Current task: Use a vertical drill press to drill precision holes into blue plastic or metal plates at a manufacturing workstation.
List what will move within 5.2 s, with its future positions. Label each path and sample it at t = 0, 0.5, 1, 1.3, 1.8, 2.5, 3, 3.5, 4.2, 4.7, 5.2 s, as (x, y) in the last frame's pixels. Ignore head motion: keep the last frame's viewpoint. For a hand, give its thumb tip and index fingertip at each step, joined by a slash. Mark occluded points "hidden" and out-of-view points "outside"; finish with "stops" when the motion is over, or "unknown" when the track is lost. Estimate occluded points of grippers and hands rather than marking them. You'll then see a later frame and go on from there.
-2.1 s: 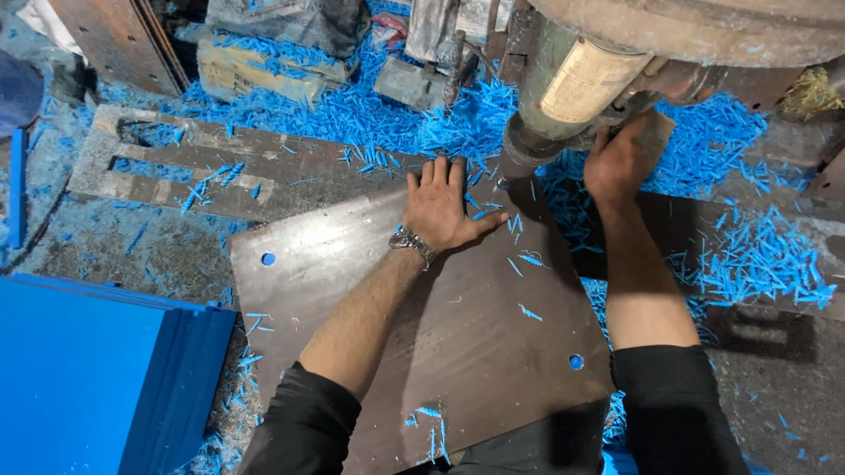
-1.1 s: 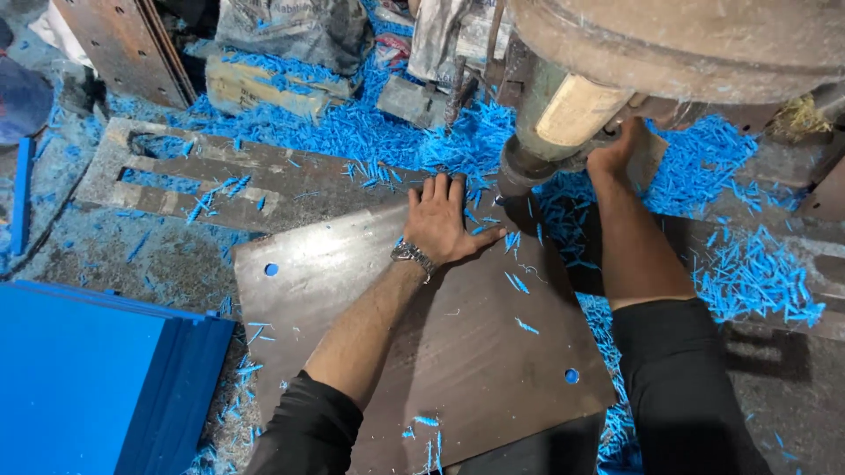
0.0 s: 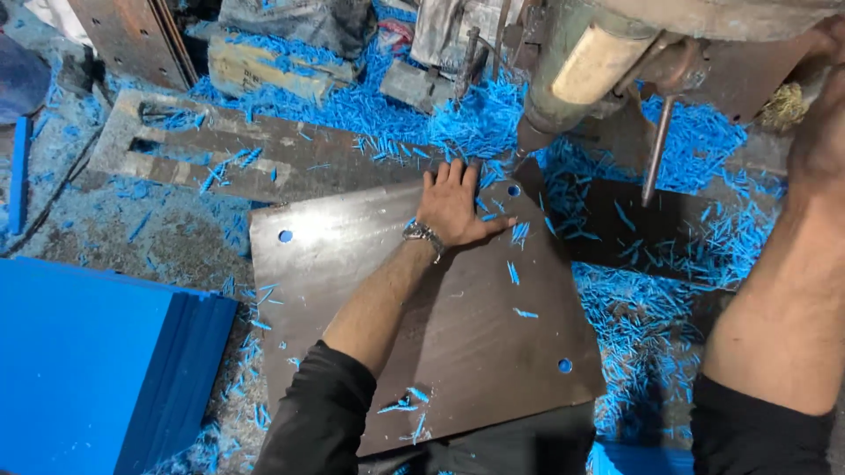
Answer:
brown metal template plate with corner holes: (425, 306) (419, 342) (416, 348) (416, 355) (417, 339) (397, 348) (401, 336) (415, 377) (453, 320) (451, 323) (443, 322)
left hand: (513, 221)/(471, 160) (560, 255)/(508, 216) outside/(502, 455) outside/(364, 437) (349, 470)/(343, 415) (230, 376)/(215, 365) (275, 339)/(233, 319) (286, 343)/(261, 312) (347, 264)/(324, 231) (344, 265)/(322, 235) (332, 273)/(307, 244)
right hand: outside/(813, 33) (764, 251)/(720, 259) (598, 299)/(606, 289) (535, 278)/(545, 257) (528, 269)/(542, 249) (524, 386)/(556, 368) (526, 378)/(553, 364) outside/(548, 459) (561, 455)/(568, 452) (550, 465)/(563, 442) (569, 444)/(568, 425)

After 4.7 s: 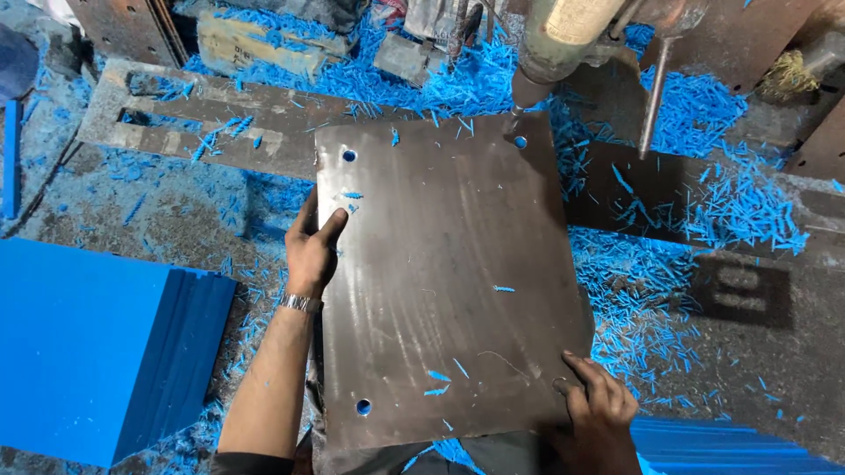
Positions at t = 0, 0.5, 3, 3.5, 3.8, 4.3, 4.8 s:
drill press feed handle with black knob: (655, 98) (655, 98) hidden hidden hidden (732, 95) (711, 115)
left hand: (342, 218)/(320, 191) (330, 227)/(304, 200) (500, 169)/(465, 113) stops
right hand: (547, 417)/(560, 393) (566, 394)/(565, 377) unknown

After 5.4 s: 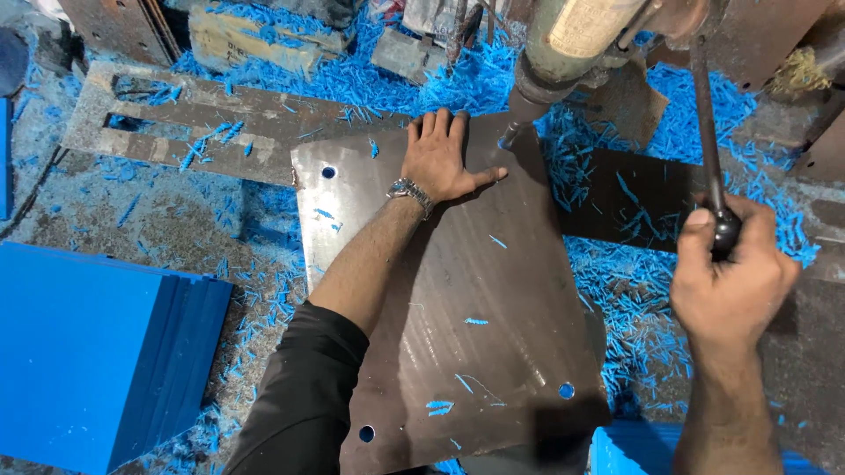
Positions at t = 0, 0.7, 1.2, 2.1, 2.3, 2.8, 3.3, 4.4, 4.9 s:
drill press feed handle with black knob: (708, 132) (702, 136) (694, 133) (684, 133) (678, 133) (671, 135) (669, 133) (653, 119) (649, 114)
right hand: (701, 213)/(721, 207) (695, 217)/(705, 207) (676, 218)/(695, 206) (661, 219)/(679, 213) (649, 215)/(665, 217) (637, 216)/(657, 211) (633, 208)/(655, 207) (607, 182)/(625, 186) (606, 176)/(627, 175)

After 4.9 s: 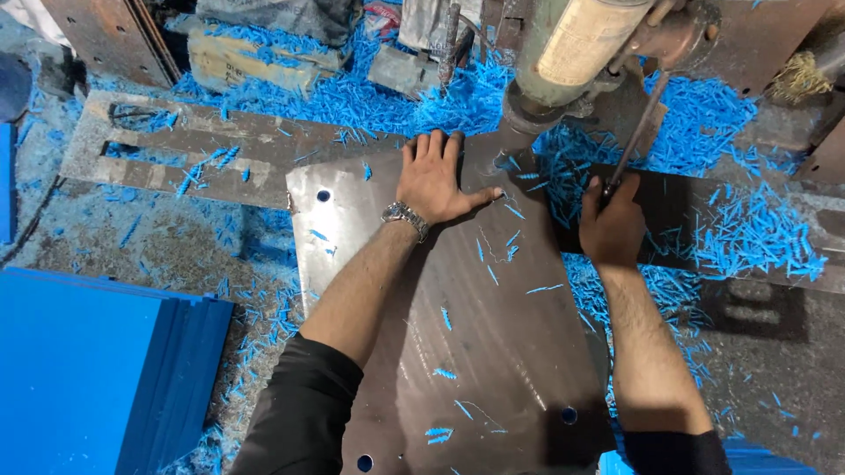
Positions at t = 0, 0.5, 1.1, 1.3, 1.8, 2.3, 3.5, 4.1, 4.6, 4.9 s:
drill press feed handle with black knob: (639, 129) (636, 122) (632, 112) (631, 103) (628, 100) (621, 93) (628, 63) (646, 67) (658, 67) (674, 68)
right hand: (598, 191)/(619, 190) (597, 172)/(619, 166) (590, 153)/(608, 156) (591, 140)/(610, 143) (590, 131)/(612, 128) (594, 111)/(625, 102) (607, 86)/(618, 71) (636, 72)/(622, 58) (616, 57)/(607, 58) (613, 65)/(611, 71)

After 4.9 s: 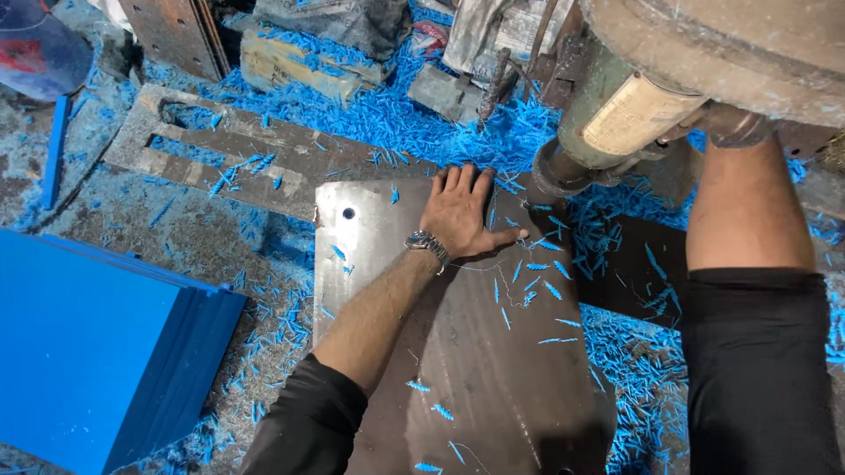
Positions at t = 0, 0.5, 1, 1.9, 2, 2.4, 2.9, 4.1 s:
brown metal template plate with corner holes: (452, 343) (451, 345) (450, 352) (471, 367) (479, 370) (487, 436) (482, 440) (476, 424)
drill press feed handle with black knob: (723, 127) (709, 212) (702, 206) (725, 236) stops
left hand: (522, 238)/(489, 173) (525, 238)/(488, 173) (520, 238)/(482, 170) (363, 252)/(325, 239) (350, 274)/(310, 268) (329, 446)/(284, 457) (282, 392)/(293, 377) (318, 296)/(338, 280)
right hand: (658, 115)/(655, 119) (660, 305)/(667, 289) (836, 303)/(802, 288) outside outside/(601, 470) (666, 463)/(686, 438) (631, 455)/(667, 425) (657, 437)/(664, 443)

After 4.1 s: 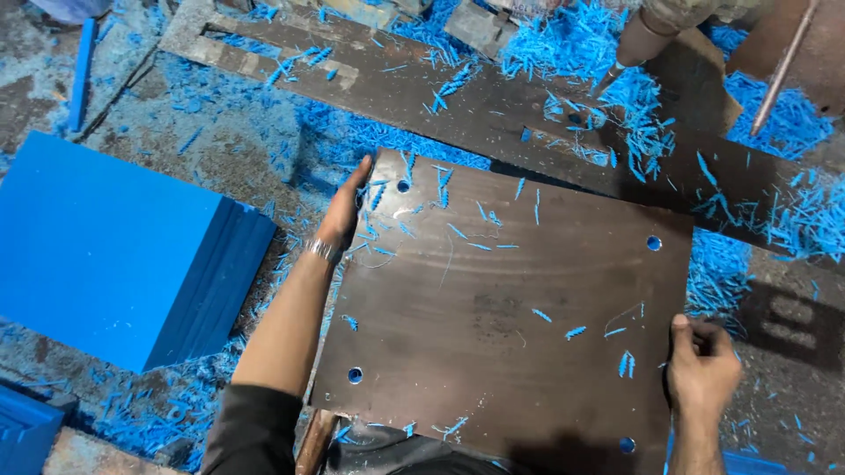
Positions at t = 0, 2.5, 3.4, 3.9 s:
brown metal template plate with corner holes: (504, 311) outside (763, 323) (775, 329)
blue plastic plates with drilled corner holes: hidden (529, 334) (504, 346) (505, 356)
left hand: (365, 164)/(378, 167) (500, 254)/(502, 237) (393, 293)/(384, 280) (403, 304)/(391, 297)
right hand: (681, 323)/(687, 332) outside outside (835, 260)/outside

